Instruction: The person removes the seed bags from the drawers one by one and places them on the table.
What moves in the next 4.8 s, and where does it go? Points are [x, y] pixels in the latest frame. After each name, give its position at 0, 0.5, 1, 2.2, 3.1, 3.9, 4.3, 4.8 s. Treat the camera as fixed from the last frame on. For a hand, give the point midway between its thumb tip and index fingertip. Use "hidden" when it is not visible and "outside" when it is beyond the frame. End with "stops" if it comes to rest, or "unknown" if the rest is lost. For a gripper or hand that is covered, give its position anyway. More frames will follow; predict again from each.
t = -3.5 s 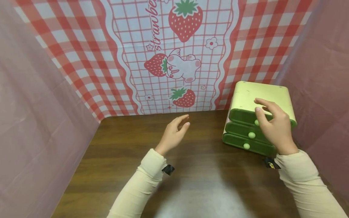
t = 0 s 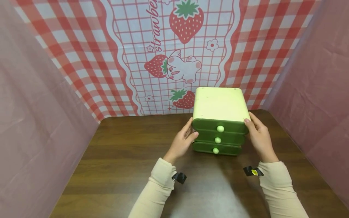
green three-drawer cabinet: [220, 120] [204, 120] [190, 122] [187, 120] stops
green top drawer with round knob: [220, 127] [205, 127] [191, 130] [188, 131] [188, 131] [189, 131] [190, 135] [190, 141]
left hand: [198, 124] [182, 127] [169, 131] [162, 126] [164, 120] stops
right hand: [250, 115] [232, 114] [217, 116] [221, 119] [192, 135] [189, 135] [190, 140] [190, 149]

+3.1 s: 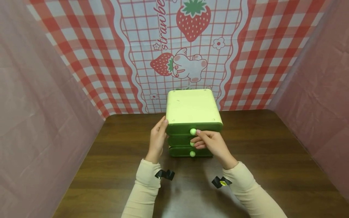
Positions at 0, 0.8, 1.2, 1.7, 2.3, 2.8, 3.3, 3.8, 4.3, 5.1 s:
green top drawer with round knob: [194, 129] [194, 129] [195, 133] [195, 140] [197, 147] [196, 151] stops
right hand: [197, 133] [194, 133] [195, 139] [195, 148] [197, 160] [196, 167] [197, 168] [205, 172] [225, 151] [206, 133]

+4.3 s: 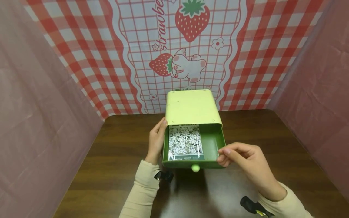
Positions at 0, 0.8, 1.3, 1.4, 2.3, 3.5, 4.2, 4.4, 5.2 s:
right hand: [224, 152] [205, 133] [197, 138] [197, 138] [193, 142] [193, 135] [199, 130] [200, 129] [197, 140]

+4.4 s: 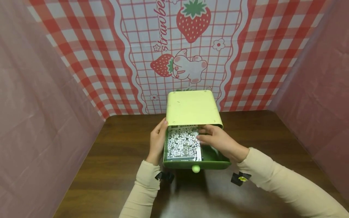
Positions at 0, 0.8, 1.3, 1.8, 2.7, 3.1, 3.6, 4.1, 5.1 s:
white-flower seed bag: [183, 143] [183, 143] [185, 142] [189, 141] [199, 156] [205, 147] [224, 115] [240, 100] [233, 115]
right hand: [201, 129] [197, 140] [203, 138] [209, 137] [212, 150] [219, 142] [240, 116] [255, 101] [248, 117]

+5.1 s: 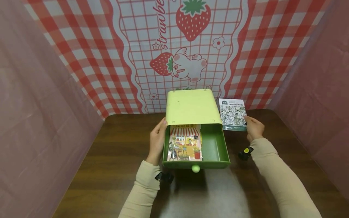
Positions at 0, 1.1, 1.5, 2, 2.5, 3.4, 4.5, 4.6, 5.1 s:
white-flower seed bag: [233, 114] [231, 129] [231, 130] [230, 132] stops
right hand: [248, 116] [242, 128] [241, 130] [238, 136] [237, 137] [236, 136] [225, 113] [222, 115] [202, 136]

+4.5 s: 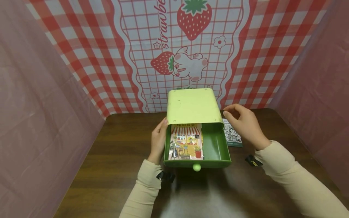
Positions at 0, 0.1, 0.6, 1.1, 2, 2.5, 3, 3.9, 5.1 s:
right hand: [226, 112] [223, 115] [203, 135] [197, 140] [195, 143] [195, 139] [199, 129] [199, 141] [202, 134]

